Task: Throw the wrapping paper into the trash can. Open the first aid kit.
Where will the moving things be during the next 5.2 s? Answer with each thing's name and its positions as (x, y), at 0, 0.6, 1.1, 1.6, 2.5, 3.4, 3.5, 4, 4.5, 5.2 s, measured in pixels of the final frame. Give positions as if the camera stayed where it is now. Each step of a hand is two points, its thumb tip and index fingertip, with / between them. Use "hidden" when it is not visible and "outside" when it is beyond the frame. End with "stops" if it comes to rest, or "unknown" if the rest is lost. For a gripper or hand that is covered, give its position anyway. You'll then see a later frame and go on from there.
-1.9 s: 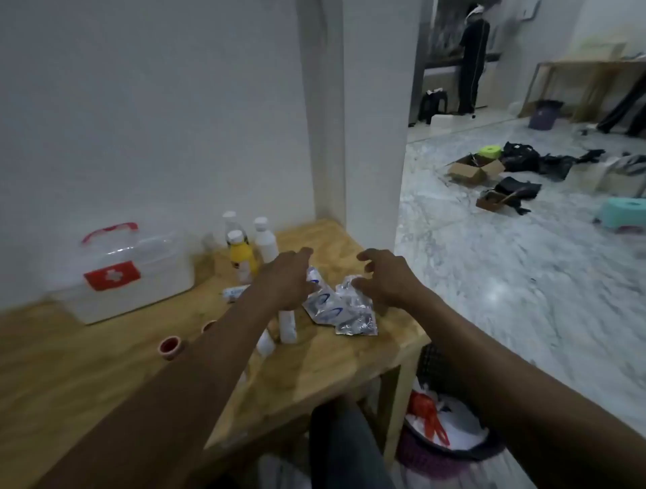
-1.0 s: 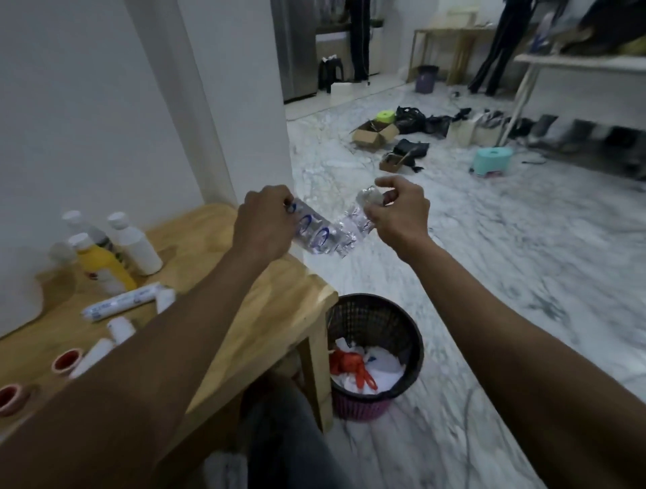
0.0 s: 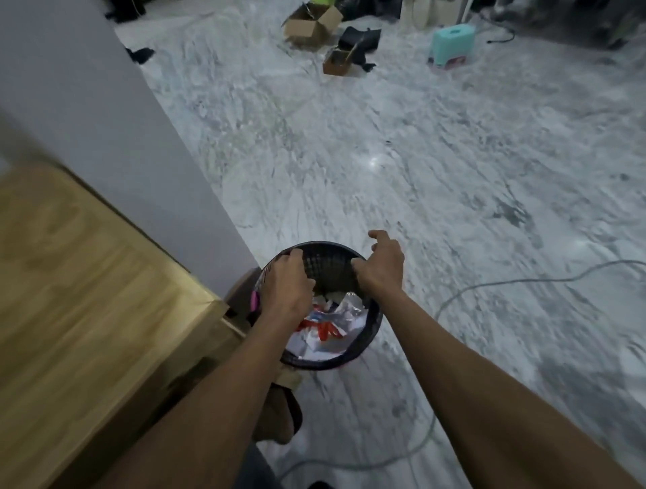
left hand: (312, 280)/(301, 255) (316, 259)/(299, 232) (132, 198)/(83, 129) unknown
right hand: (358, 259)/(373, 233) (358, 245)/(375, 214) (174, 137)/(206, 78) unknown

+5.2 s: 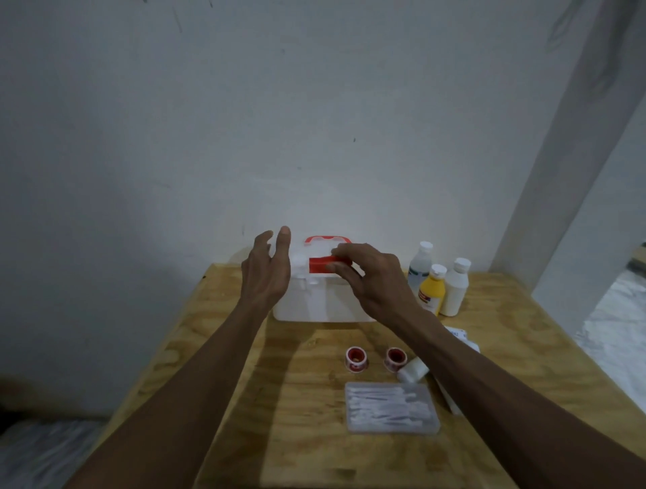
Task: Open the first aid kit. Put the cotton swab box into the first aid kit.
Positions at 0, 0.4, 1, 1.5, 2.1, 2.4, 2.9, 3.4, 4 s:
clear cotton swab box: (391, 407) (391, 407) (391, 407) (391, 407) (391, 407) (391, 407) (383, 411) (382, 320) (354, 278)
left hand: (282, 228)/(272, 230) (269, 233)/(268, 242) (300, 239)/(281, 236) (311, 251)/(287, 242) (311, 252)/(290, 243) (310, 252)/(291, 244) (311, 255)/(292, 247) (311, 255)/(292, 248) (317, 251)/(303, 241)
right hand: (333, 263)/(335, 253) (327, 272)/(328, 262) (335, 169)/(337, 167) (334, 153)/(342, 147) (347, 158)/(352, 147) (337, 220)/(338, 208) (384, 440)/(351, 376) (358, 323)/(348, 264) (336, 261)/(351, 234)

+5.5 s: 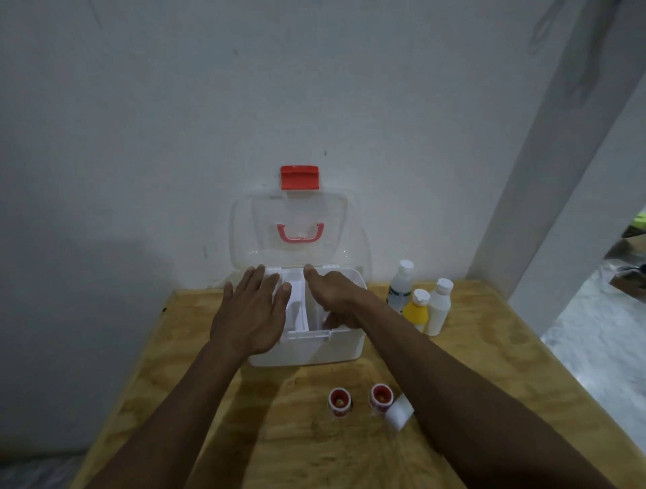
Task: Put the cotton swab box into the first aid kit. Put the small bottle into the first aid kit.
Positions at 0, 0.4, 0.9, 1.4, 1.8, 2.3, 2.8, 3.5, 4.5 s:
small red and white tape roll: (339, 401) (339, 401) (339, 401) (339, 401) (339, 401) (341, 400) (303, 365) (250, 286) hidden
small red and white tape roll: (382, 397) (382, 397) (382, 397) (382, 397) (382, 397) (379, 398) (350, 350) (268, 280) hidden
left hand: (286, 287)/(277, 271) (286, 286)/(277, 271) (287, 287)/(278, 272) (287, 283)/(276, 271) (310, 313)/(294, 301) (351, 407)/(346, 397) (306, 378)/(305, 368) (256, 290)/(253, 282) (298, 296)/(287, 285)
right hand: (308, 265)/(318, 279) (302, 264)/(304, 283) (299, 263)/(301, 284) (327, 251)/(334, 269) (378, 321)/(379, 326) (374, 400)/(380, 394) (343, 357)/(348, 352) (265, 283)/(265, 272) (338, 297)/(331, 282)

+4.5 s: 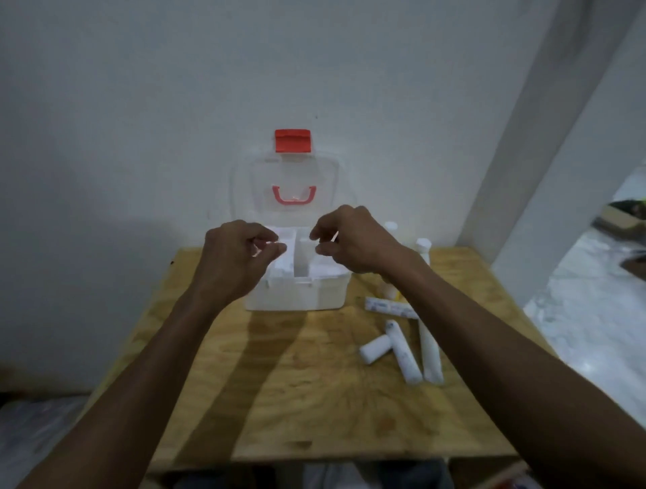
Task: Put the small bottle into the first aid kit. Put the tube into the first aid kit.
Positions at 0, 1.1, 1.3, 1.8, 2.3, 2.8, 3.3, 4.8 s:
short white gauze roll: (376, 349) (368, 349) (327, 331) (247, 252) (261, 263) (261, 264) (254, 266) (254, 266)
long white tube-shaped roll: (403, 352) (402, 359) (377, 330) (291, 240) (282, 258) (289, 258) stops
long white tube-shaped roll: (430, 352) (430, 352) (430, 352) (430, 352) (430, 352) (430, 352) (430, 352) (420, 307)
long white roll with printed wrapper: (391, 308) (391, 308) (391, 308) (391, 308) (391, 308) (391, 308) (391, 308) (360, 297)
left hand: (283, 244)/(275, 236) (374, 353)/(367, 364) (332, 339)/(332, 323) (249, 258)/(245, 243) (260, 267)/(257, 257) (264, 265)/(256, 247) (344, 287)/(336, 263) (363, 289)/(362, 254)
right hand: (320, 247)/(315, 235) (388, 333)/(403, 321) (368, 319)/(374, 298) (290, 239)/(301, 230) (278, 247)/(290, 240) (283, 249)/(294, 235) (378, 265)/(383, 256) (406, 288)/(401, 253)

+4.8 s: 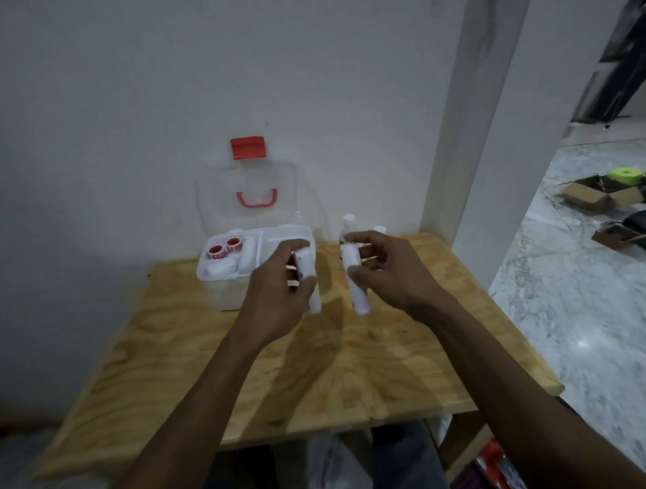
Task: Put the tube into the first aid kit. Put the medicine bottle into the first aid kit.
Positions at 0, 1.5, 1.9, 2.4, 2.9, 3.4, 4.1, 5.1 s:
long white tube-shaped roll: (355, 279) (289, 261) (291, 262) (286, 263) stops
long white roll with printed wrapper: (308, 279) (278, 265) (268, 265) stops
yellow medicine bottle: (348, 258) (348, 258) (348, 258) (348, 258) (357, 258) (361, 262) (267, 209) (280, 254)
white medicine bottle: (380, 232) (380, 232) (380, 232) (378, 241) (376, 250) (380, 252) (314, 204) (297, 252)
left hand: (313, 273)/(309, 241) (261, 245)/(268, 252) (260, 237)/(266, 255) (288, 224)/(285, 209) (362, 250)/(354, 226) (363, 245)/(363, 243) (264, 189)/(259, 173) (278, 244)/(277, 228)
right hand: (352, 268)/(345, 238) (292, 257)/(277, 242) (293, 256)/(277, 241) (333, 211)/(323, 199) (375, 237)/(378, 216) (379, 239)/(381, 230) (315, 185)/(320, 168) (291, 244)/(294, 229)

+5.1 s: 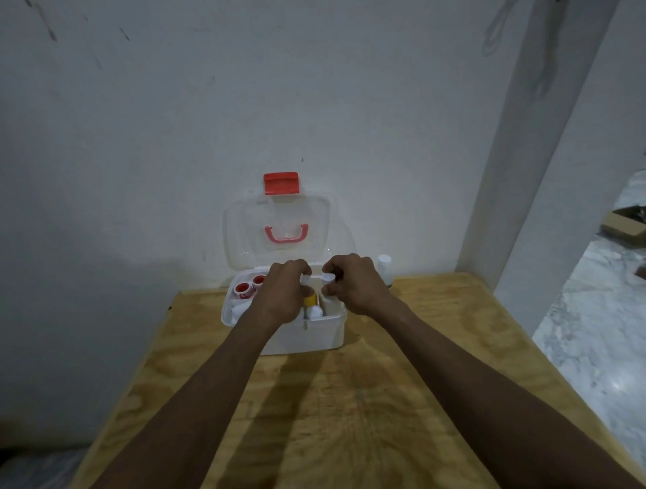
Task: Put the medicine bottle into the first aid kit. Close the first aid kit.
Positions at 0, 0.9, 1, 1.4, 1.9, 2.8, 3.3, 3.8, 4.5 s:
clear medicine bottle with dark label: (384, 271) (384, 271) (384, 271) (376, 291) (314, 239) (315, 278) (313, 274) (313, 274) hidden
left hand: (310, 287)/(308, 269) (271, 274)/(260, 261) (274, 276)/(266, 264) (283, 288)/(276, 270) (280, 287)/(271, 269) (278, 287)/(270, 274) (279, 288)/(271, 274) (278, 287)/(271, 273) (235, 272)/(250, 267)
right hand: (323, 288)/(326, 270) (371, 253)/(373, 241) (372, 259)/(374, 250) (380, 263)/(376, 258) (320, 205)/(320, 196) (302, 266)/(308, 255) (300, 208)/(304, 193) (289, 181)/(300, 172) (295, 283)/(294, 277)

